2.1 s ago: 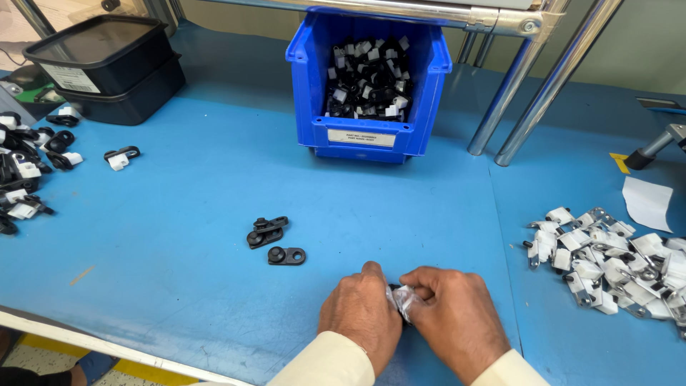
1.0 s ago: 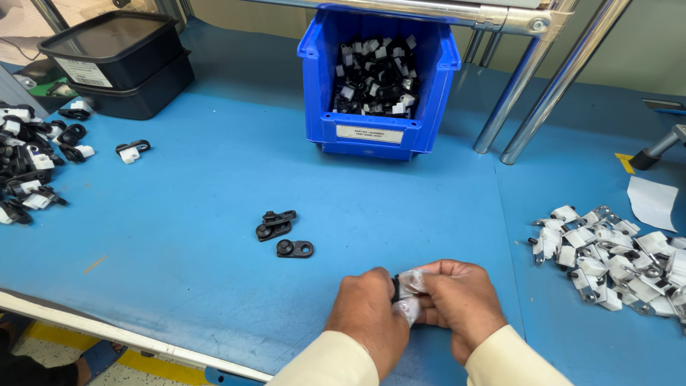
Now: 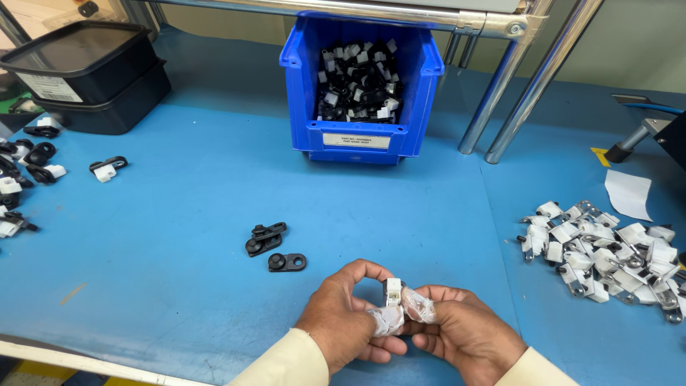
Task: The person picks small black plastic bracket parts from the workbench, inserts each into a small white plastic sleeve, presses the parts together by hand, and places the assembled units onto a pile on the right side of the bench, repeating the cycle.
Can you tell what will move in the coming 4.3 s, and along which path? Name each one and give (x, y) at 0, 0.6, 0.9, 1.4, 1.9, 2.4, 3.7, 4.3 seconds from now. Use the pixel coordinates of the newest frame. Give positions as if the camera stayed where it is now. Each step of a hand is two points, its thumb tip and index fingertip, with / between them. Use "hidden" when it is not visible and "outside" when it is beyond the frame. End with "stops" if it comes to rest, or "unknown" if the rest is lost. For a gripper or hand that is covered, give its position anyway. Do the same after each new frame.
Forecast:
black plastic bracket: (387, 288) (383, 281) (386, 275) (385, 279) (393, 282) (407, 290) hidden (428, 296)
white plastic sleeve with metal tab: (393, 291) (375, 279) (379, 276) (377, 275) (387, 281) (401, 290) (420, 310) (420, 298)
left hand: (386, 319)/(390, 282) (372, 301)/(371, 270) (376, 301)/(374, 270) (378, 297)/(373, 268) (389, 301)/(378, 271) (400, 307)/(388, 279) (416, 305)/(421, 299) (416, 291)/(417, 297)
right hand: (410, 303)/(400, 303) (409, 313)/(398, 287) (399, 292)/(391, 300) (413, 313)/(392, 290) (418, 301)/(399, 303) (427, 302)/(410, 309) (439, 308)/(430, 318) (454, 289)/(433, 308)

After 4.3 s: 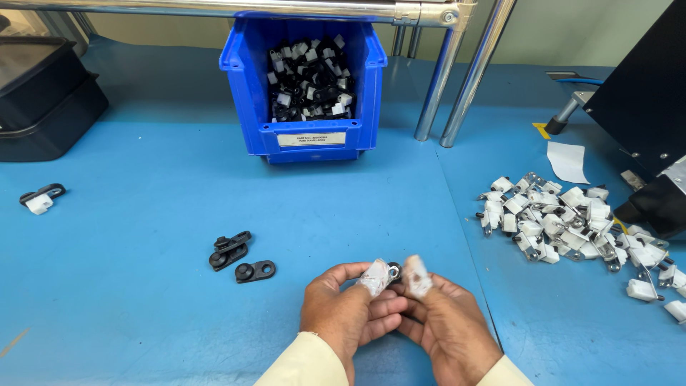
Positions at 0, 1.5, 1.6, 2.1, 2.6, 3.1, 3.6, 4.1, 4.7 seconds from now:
black plastic bracket: (392, 272) (348, 288) (337, 298) hidden hidden hidden hidden hidden hidden
white plastic sleeve with metal tab: (386, 274) (360, 286) (350, 294) hidden hidden hidden hidden hidden hidden
black plastic bracket: (233, 240) (233, 240) (233, 240) (233, 240) (235, 227) (368, 283) stops
white plastic sleeve with metal tab: (492, 213) (492, 213) (492, 213) (492, 213) (492, 213) (485, 213) (478, 212) (450, 224) (403, 253)
left hand: (380, 268)/(383, 274) (348, 306)/(358, 285) (333, 317)/(341, 285) (199, 267)/(199, 252) (222, 233)/(221, 219) (347, 271)/(351, 269) (343, 268)/(335, 271) (345, 283)/(342, 278) (349, 279)/(345, 276)
right hand: (415, 262)/(399, 283) (383, 281)/(373, 286) (369, 278)/(362, 288) (371, 231)/(365, 227) (495, 248)/(494, 227) (498, 225)/(485, 211) (472, 229)/(473, 194) (450, 236)/(458, 203) (410, 263)/(403, 235)

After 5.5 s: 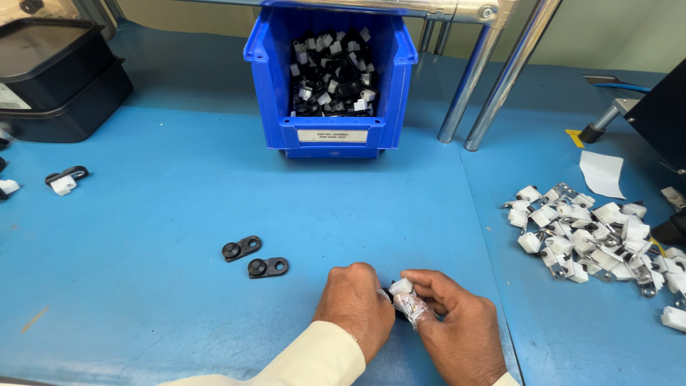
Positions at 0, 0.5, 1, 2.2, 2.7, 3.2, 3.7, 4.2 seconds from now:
black plastic bracket: (391, 297) (393, 288) (407, 280) (430, 283) (424, 274) (431, 281) (420, 271) (417, 276)
white plastic sleeve with metal tab: (401, 287) (397, 288) (415, 282) (435, 275) (429, 274) (428, 274) (428, 266) (428, 274)
left hand: (377, 296)/(376, 300) (379, 295)/(379, 285) (397, 299)/(397, 273) (424, 295)/(413, 295) (422, 284)/(407, 288) (420, 293)/(411, 285) (416, 287)/(411, 277) (417, 300)/(412, 293)
right hand: (405, 301)/(406, 270) (402, 306)/(398, 275) (425, 293)/(411, 272) (433, 276)/(428, 267) (435, 281)/(427, 258) (426, 275)/(426, 261) (437, 262)/(426, 266) (434, 265)/(425, 268)

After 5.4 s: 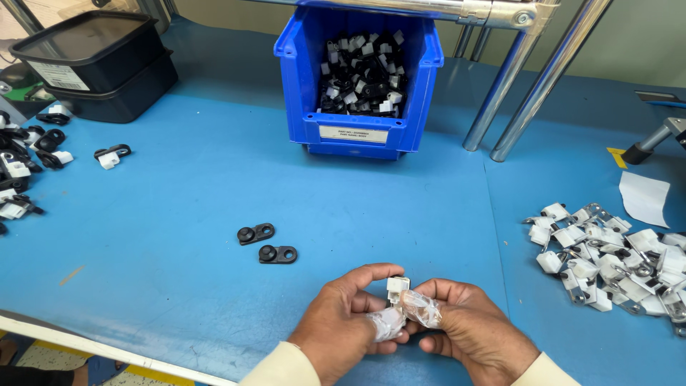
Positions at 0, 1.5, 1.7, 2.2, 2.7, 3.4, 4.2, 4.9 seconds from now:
black plastic bracket: (394, 292) (393, 325) (390, 324) (386, 327) (376, 336) (368, 342) (368, 336) (364, 326)
white plastic sleeve with metal tab: (398, 287) (402, 308) (397, 311) (396, 312) (388, 317) (372, 319) (370, 314) (375, 312)
left hand: (393, 317)/(401, 275) (383, 312)/(388, 299) (375, 319)/(388, 303) (366, 315)/(371, 304) (358, 322)/(362, 310) (353, 312)/(350, 311) (350, 319)/(348, 310) (347, 326)/(353, 305)
right hand: (408, 297)/(410, 305) (399, 323)/(408, 300) (396, 323)/(403, 298) (403, 317)/(405, 292) (393, 335)/(395, 300) (383, 332)/(374, 296) (367, 312)/(378, 301) (379, 321)/(382, 301)

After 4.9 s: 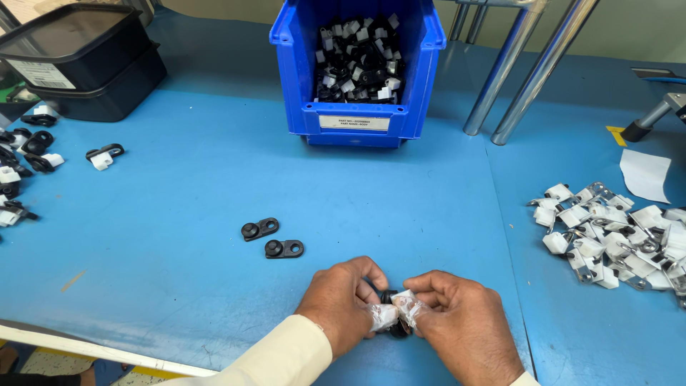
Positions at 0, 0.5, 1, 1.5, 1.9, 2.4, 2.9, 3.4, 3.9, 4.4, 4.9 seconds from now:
black plastic bracket: (393, 313) (390, 307) (392, 301) (379, 285) (384, 292) (384, 284) (383, 278) (379, 278) (382, 267) (386, 255) (377, 231)
white plastic sleeve with metal tab: (403, 299) (396, 296) (397, 289) (391, 282) (393, 276) (392, 269) (391, 263) (382, 265) (384, 268) (397, 254) (386, 233)
left hand: (377, 314)/(381, 293) (372, 309)/(369, 306) (367, 309)/(375, 298) (371, 309)/(371, 288) (366, 286)/(364, 278) (365, 281)/(366, 276) (369, 274)/(367, 269) (363, 273)/(359, 271) (368, 280)/(365, 269) (388, 277)/(377, 263) (382, 254)/(375, 217)
right hand: (408, 307)/(408, 288) (397, 298)/(402, 283) (406, 284)/(399, 279) (408, 293)/(400, 274) (403, 278)/(394, 267) (410, 288)/(395, 263) (415, 273)/(394, 259) (386, 267)/(390, 251) (388, 272)/(388, 267) (411, 250)/(400, 244) (419, 262)/(415, 242)

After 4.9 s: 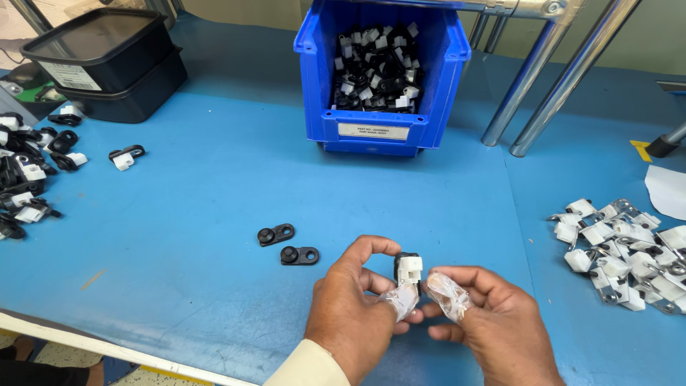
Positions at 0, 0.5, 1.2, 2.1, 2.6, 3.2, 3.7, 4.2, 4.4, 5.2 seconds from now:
black plastic bracket: (400, 266) (417, 270) (413, 291) (408, 294) (410, 313) (429, 306) (439, 307) (449, 309) (452, 311) (449, 302)
white plastic sleeve with metal tab: (409, 269) (417, 280) (419, 296) (414, 300) (421, 316) (434, 313) (435, 312) (442, 320) (449, 331) (444, 312)
left hand: (406, 293)/(398, 249) (409, 304)/(416, 264) (407, 326)/(412, 287) (422, 319)/(407, 297) (430, 333)/(437, 307) (433, 329)/(447, 304) (426, 326)/(445, 314) (439, 321)/(449, 323) (438, 326)/(447, 327) (441, 315)/(454, 321)
right hand: (442, 297)/(437, 274) (439, 288)/(427, 297) (444, 294)/(428, 309) (446, 330)/(430, 312) (454, 326)/(442, 312) (465, 316)/(455, 321) (469, 316)/(456, 315) (473, 313)/(459, 313) (473, 327)/(463, 310) (475, 302)/(455, 302)

